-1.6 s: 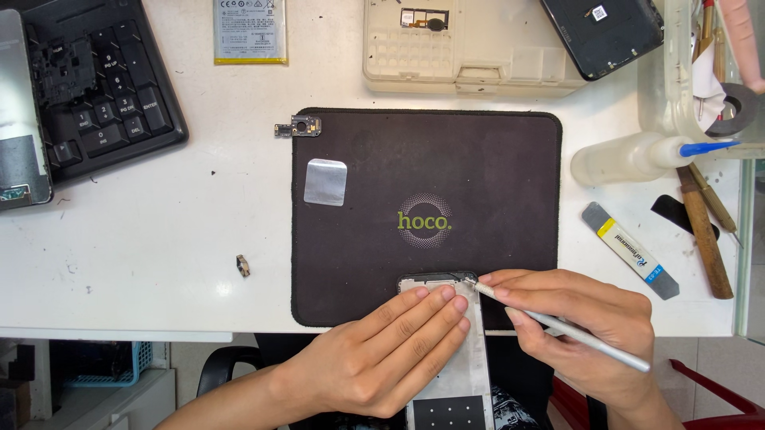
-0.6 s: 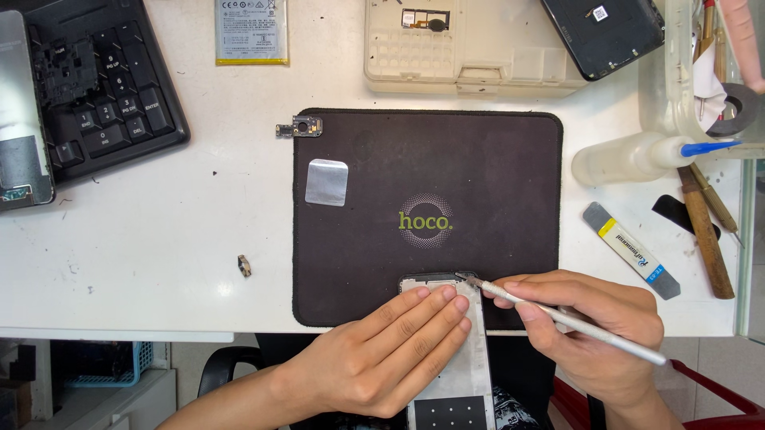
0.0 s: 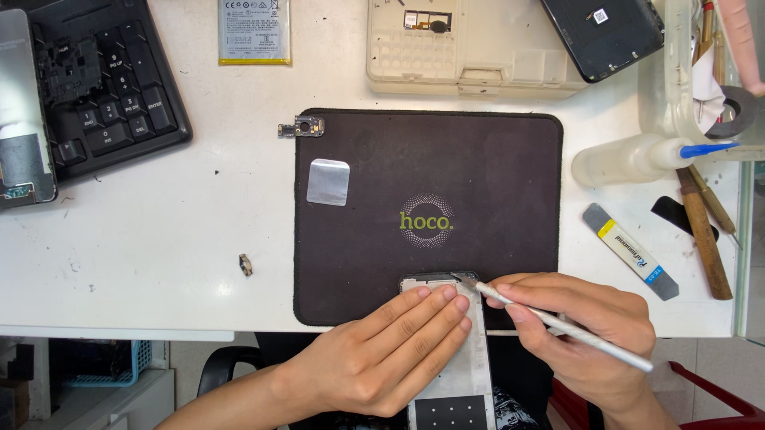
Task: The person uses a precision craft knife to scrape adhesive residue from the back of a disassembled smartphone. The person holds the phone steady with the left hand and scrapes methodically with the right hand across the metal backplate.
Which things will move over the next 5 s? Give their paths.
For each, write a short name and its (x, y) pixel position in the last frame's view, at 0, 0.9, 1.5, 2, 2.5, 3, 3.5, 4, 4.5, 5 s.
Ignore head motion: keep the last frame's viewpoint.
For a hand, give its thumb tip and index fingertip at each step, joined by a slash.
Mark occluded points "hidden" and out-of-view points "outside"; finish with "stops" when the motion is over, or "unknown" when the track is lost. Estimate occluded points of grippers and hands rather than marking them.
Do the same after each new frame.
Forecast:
silver craft knife: (552, 320) (554, 320) (551, 322) (542, 323) (578, 321) (563, 324) (552, 320) (554, 319) (539, 322) (553, 324)
right hand: (509, 303)/(510, 281) (509, 302)/(507, 282) (508, 303)/(505, 283) (502, 301)/(501, 283) (533, 297)/(527, 285) (520, 308)/(517, 288) (512, 303)/(509, 285) (512, 302)/(509, 284) (504, 305)/(499, 284) (505, 296)/(499, 282)

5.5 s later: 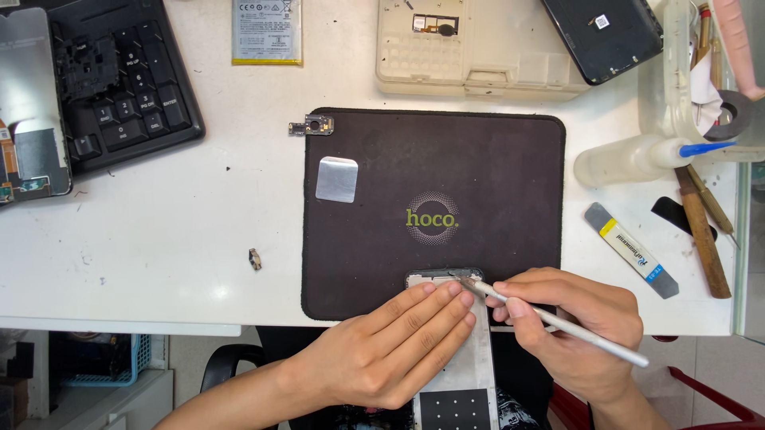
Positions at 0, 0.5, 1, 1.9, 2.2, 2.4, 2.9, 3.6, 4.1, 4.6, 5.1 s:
silver craft knife: (550, 319) (537, 321) (546, 317) (501, 289) (482, 258) (471, 261) (478, 251) (511, 258) (588, 339) (589, 324) (572, 316)
right hand: (512, 298)/(505, 286) (497, 298)/(493, 281) (499, 299)/(496, 282) (466, 302)/(458, 273) (451, 287)/(446, 261) (453, 291)/(449, 266) (449, 278)/(452, 263) (478, 278)/(483, 278) (536, 374)/(534, 352) (561, 319)/(558, 296) (526, 301)/(521, 282)

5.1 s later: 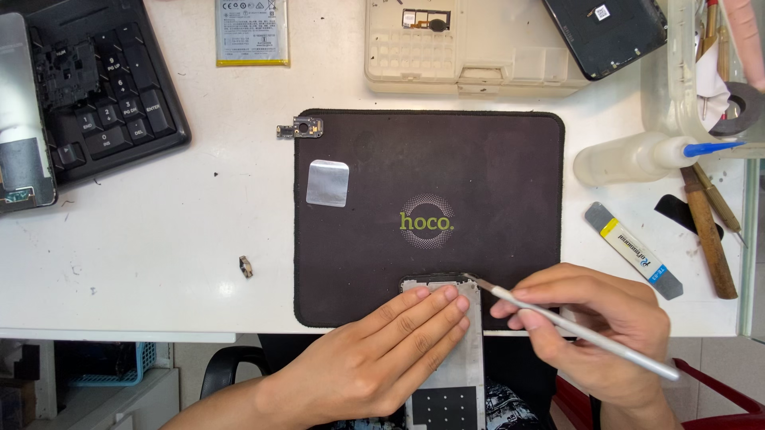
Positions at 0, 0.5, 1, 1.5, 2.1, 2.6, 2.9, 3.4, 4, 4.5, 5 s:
silver craft knife: (571, 326) (546, 327) (545, 326) (534, 326) (549, 322) (535, 325) (539, 324) (527, 323) (525, 323) (540, 321) (519, 322)
right hand: (523, 310)/(518, 290) (497, 310)/(494, 294) (500, 309)/(497, 293) (488, 310)/(486, 291) (495, 305)/(493, 286) (485, 306)/(483, 289) (486, 305)/(483, 289) (479, 311)/(477, 294) (477, 309)/(475, 295) (485, 301)/(482, 286) (468, 306)/(466, 290)

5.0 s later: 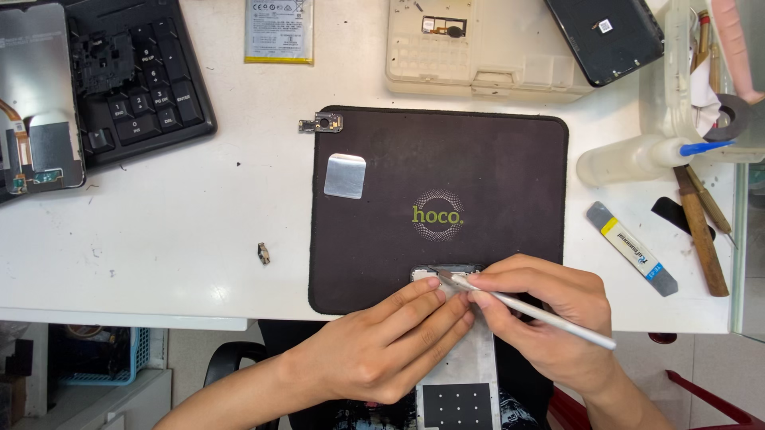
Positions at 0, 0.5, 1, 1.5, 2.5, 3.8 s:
silver craft knife: (526, 308) (541, 311) (532, 311) (527, 308) (533, 311) (522, 309)
right hand: (477, 294)/(475, 278) (496, 298)/(495, 280) (489, 303)/(486, 286) (483, 302)/(481, 284) (487, 297)/(485, 280) (474, 298)/(471, 279)

